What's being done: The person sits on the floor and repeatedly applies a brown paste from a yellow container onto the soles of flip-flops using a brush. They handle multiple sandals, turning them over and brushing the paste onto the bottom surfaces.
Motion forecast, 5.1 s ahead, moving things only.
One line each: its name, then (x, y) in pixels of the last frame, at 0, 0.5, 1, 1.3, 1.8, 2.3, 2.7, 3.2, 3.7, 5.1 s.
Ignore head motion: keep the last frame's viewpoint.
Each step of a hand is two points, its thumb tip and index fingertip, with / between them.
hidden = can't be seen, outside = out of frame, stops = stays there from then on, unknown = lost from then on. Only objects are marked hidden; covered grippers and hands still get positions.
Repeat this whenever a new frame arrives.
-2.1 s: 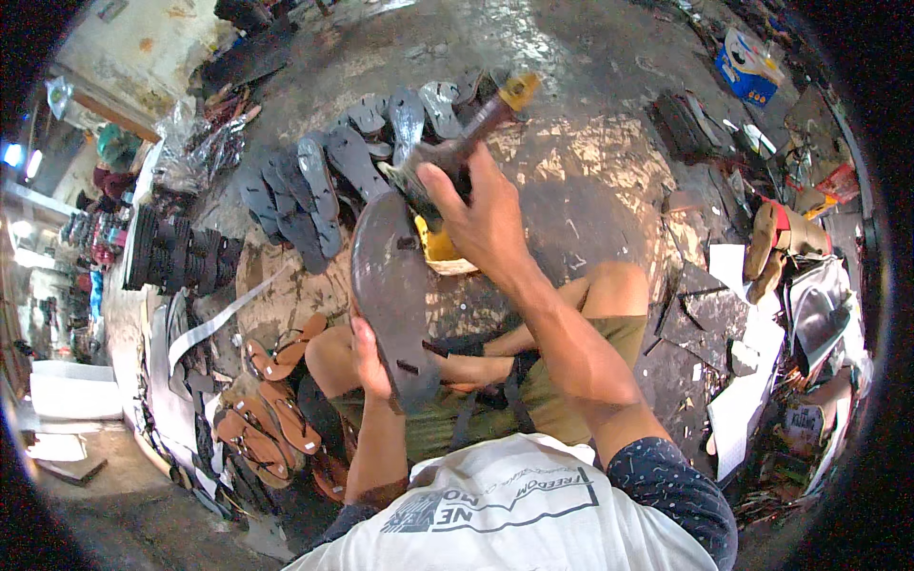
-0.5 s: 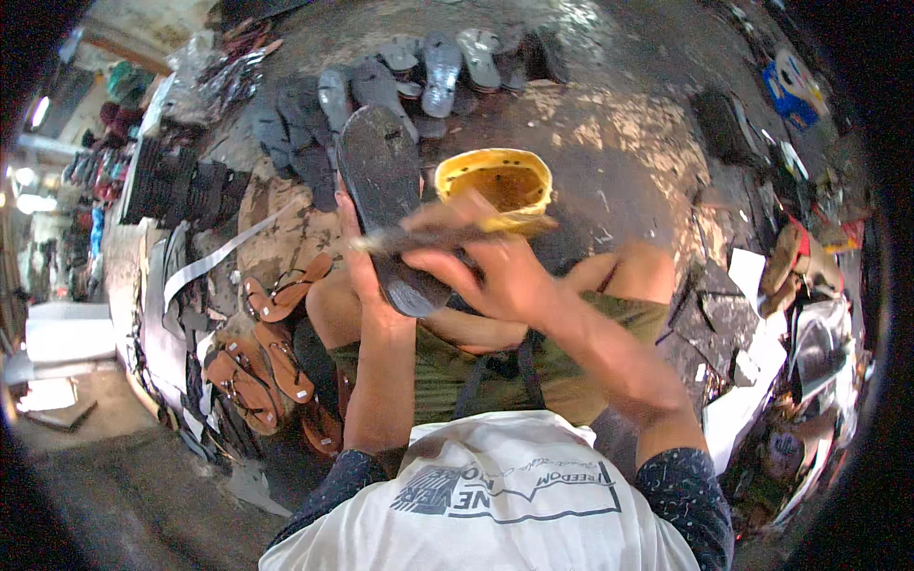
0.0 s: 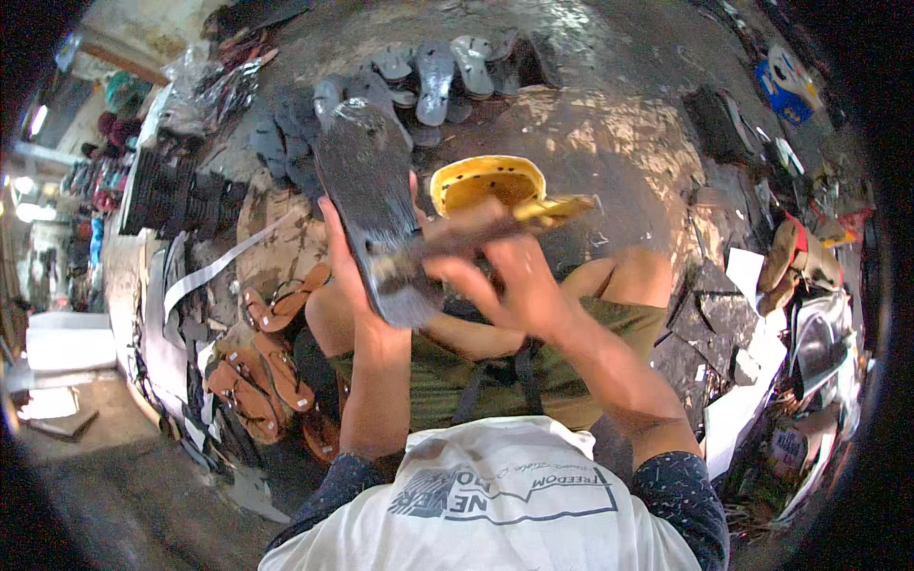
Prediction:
glue brush with yellow-tipped handle: (474, 236) (459, 205) (492, 114) (483, 228) (673, 256) (711, 227) (662, 156) (496, 179) (627, 155) (390, 154)
brown flip-flop with dark sole: (374, 211) (419, 223) (445, 248) (409, 206) (462, 180) (500, 119) (523, 82) stops
brown flip-flop with dark sole: (284, 373) (284, 373) (284, 373) (284, 373) (284, 373) (284, 373) (284, 373) (297, 363) (344, 332) (352, 287)
left hand: (322, 204)/(368, 168) (363, 224)/(402, 189) (389, 247)/(429, 219) (345, 206)/(406, 176) (432, 149)/(470, 147) (398, 133)/(430, 149) (310, 373)/(297, 381) (312, 383)/(289, 376) (364, 376)/(340, 343) (301, 302)/(341, 256)
right hand: (435, 275)/(439, 235) (439, 246)/(452, 215) (459, 154)/(468, 130) (443, 262)/(444, 229) (628, 263)/(633, 230) (685, 221)/(688, 198) (641, 173)/(648, 154) (491, 194)/(502, 182) (608, 163)/(615, 154) (372, 212)/(383, 177)

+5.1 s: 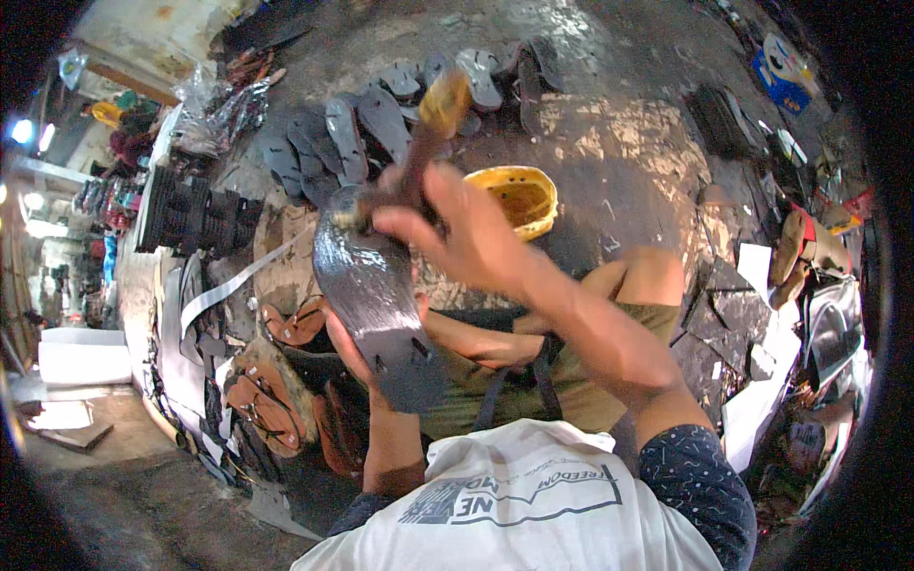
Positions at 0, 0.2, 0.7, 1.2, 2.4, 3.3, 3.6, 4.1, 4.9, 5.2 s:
glue brush with yellow-tipped handle: (410, 168) (432, 251) (407, 164) (460, 318) (477, 324) (502, 101) (458, 206) (537, 293) (679, 164) (604, 135)
brown flip-flop with dark sole: (374, 300) (380, 286) (396, 299) (361, 249) (370, 238) (422, 268) (418, 253) (426, 201) (499, 91) (499, 91)
left hand: (324, 315)/(363, 269) (334, 308)/(365, 266) (339, 304)/(376, 262) (320, 241)/(364, 214) (326, 230)/(372, 203) (378, 289)/(398, 248) (361, 255)/(401, 221) (383, 179)/(438, 169) (245, 348)/(258, 353) (273, 412)/(253, 415)
right hand: (395, 225)/(403, 191) (405, 267)/(412, 232) (394, 214)/(400, 180) (428, 338)/(422, 315) (447, 342)/(439, 314) (464, 139)/(478, 121) (438, 246)/(445, 216) (504, 306)/(504, 281) (657, 192)/(651, 161) (590, 160)/(593, 136)

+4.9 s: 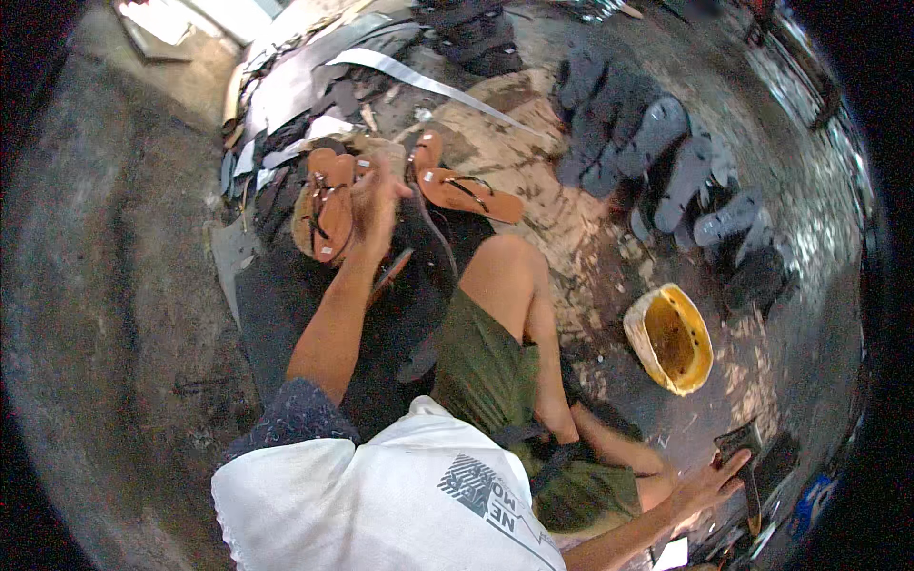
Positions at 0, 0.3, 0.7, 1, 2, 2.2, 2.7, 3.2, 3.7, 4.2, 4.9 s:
glue brush with yellow-tipped handle: (745, 471) (754, 400) (737, 382) (707, 352) (742, 392) (731, 337) (704, 335) (707, 359) (679, 354) (757, 334) (755, 330)
brown flip-flop with dark sole: (333, 211) (333, 211) (321, 207) (414, 206) (565, 270) (617, 315) (632, 346) (624, 350) (629, 343) (643, 386) (632, 355)
left hand: (394, 156)/(395, 168) (336, 212)/(318, 195) (338, 193)/(333, 192) (406, 201)/(423, 187) (526, 226)/(571, 233) (560, 241)/(620, 267) (575, 310)/(622, 330) (581, 292)/(619, 291) (578, 303)/(615, 290) (566, 336)/(607, 308) (576, 317)/(602, 299)
right hand: (721, 462)/(742, 445) (733, 398)/(749, 388) (726, 375)/(730, 369) (693, 357)/(702, 347) (738, 383)/(753, 373) (722, 334)/(713, 308) (707, 334)/(689, 312) (681, 350)/(694, 325) (639, 339)/(668, 320) (718, 323)/(732, 313) (701, 326)/(726, 315)

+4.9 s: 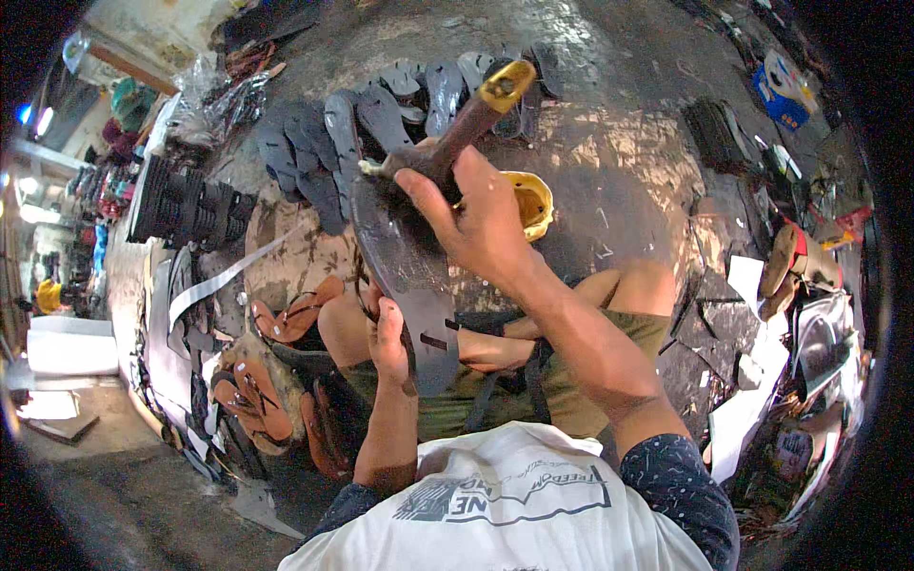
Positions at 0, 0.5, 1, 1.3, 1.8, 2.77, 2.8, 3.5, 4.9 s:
glue brush with yellow-tipped handle: (447, 143) (432, 226) (462, 303) (405, 168) (417, 205) (417, 206) (429, 254) (665, 203) (612, 166)
brown flip-flop with dark sole: (404, 278) (407, 289) (355, 247) (408, 254) (380, 237) (408, 257) (405, 247) (451, 203) (473, 89)
left hand: (376, 302)/(389, 270) (362, 289)/(400, 268) (321, 252)/(360, 214) (353, 260)/(381, 223) (330, 241)/(373, 204) (368, 253)/(406, 223) (368, 248)/(405, 220) (424, 183)/(456, 176) (285, 404)/(272, 403)
right hand: (406, 204)/(416, 173) (413, 263)/(410, 230) (429, 323)/(430, 295) (392, 233)/(396, 211) (400, 267)/(400, 240) (409, 276)/(417, 247) (413, 298)/(426, 272) (638, 196)/(640, 194) (574, 189)/(582, 178)

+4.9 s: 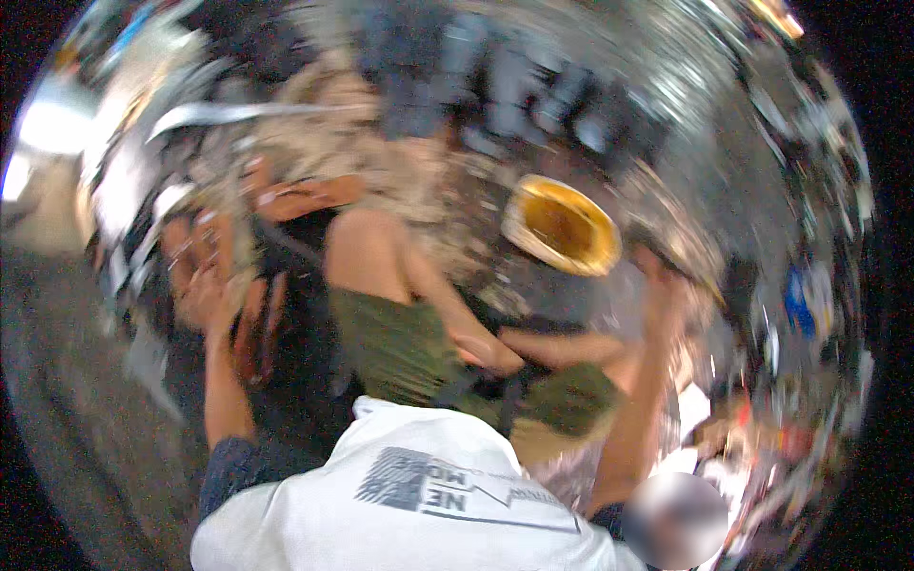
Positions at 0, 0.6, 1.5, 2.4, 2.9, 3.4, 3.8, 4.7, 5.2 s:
glue brush with yellow-tipped handle: (671, 260) (649, 278) (607, 185) (639, 187) (530, 259) (545, 203) (580, 225) (609, 235) (643, 227)
brown flip-flop with dark sole: (213, 250) (318, 274) (492, 282) (494, 252) (468, 211) (492, 232) (490, 214) (516, 249) (493, 244)
left hand: (225, 280)/(212, 272) (310, 302)/(298, 255) (409, 272)/(447, 232) (415, 265)/(437, 207) (386, 194)/(453, 184) (429, 199)/(486, 190) (410, 182)/(480, 173) (468, 239)/(511, 218) (435, 235)/(488, 221)
right hand: (632, 255)/(639, 248) (644, 274)/(657, 256) (550, 204)/(585, 177) (575, 198)/(605, 184) (495, 281)/(507, 251) (492, 264)/(516, 226) (520, 260)/(539, 234) (559, 255)/(592, 227) (602, 225)/(621, 213)

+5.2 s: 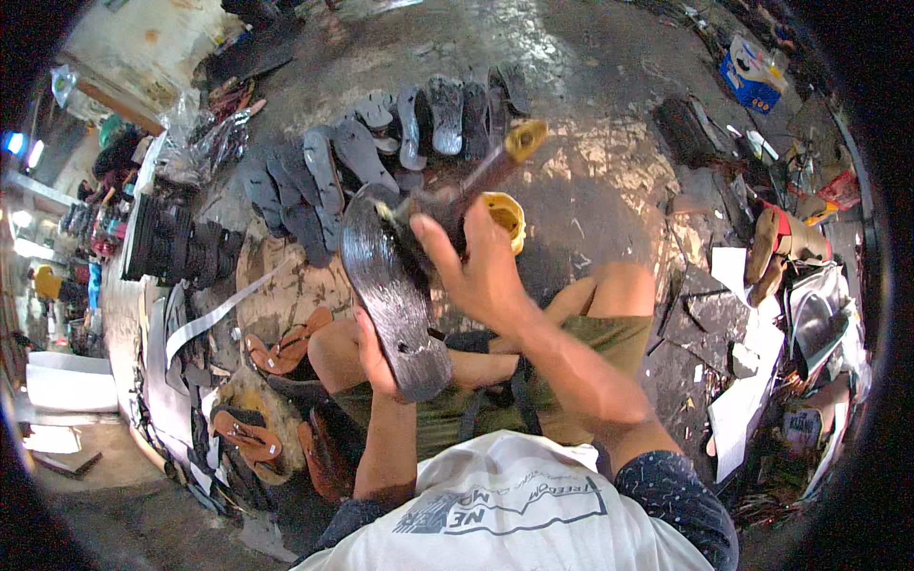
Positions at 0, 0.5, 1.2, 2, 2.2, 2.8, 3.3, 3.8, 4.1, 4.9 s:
glue brush with yellow-tipped handle: (460, 193) (413, 260) (625, 252) (604, 158) (567, 160) (471, 211) (603, 167) (443, 280) (465, 160) (440, 235)
brown flip-flop with dark sole: (393, 293) (385, 275) (376, 149) (397, 135) stops
brown flip-flop with dark sole: (247, 435) (247, 435) (247, 435) (253, 438) (253, 434) (332, 353) (312, 343) (392, 293) (384, 302) (398, 300)
left hand: (349, 315)/(380, 280) (342, 283)/(385, 260) (356, 172)/(375, 160) (249, 443)/(240, 440) (243, 438)/(237, 432) (339, 391)/(311, 371) (288, 359)/(307, 337) (340, 304)/(387, 275) (341, 332)/(371, 297) (347, 313)/(381, 280)
right hand: (417, 225)/(439, 200) (394, 302)/(412, 273) (591, 265)/(603, 244) (579, 183)/(596, 162) (546, 173)/(565, 163) (470, 228)/(477, 213) (584, 185)/(589, 177) (403, 294)/(405, 263) (426, 195)/(437, 168) (414, 275)/(427, 247)

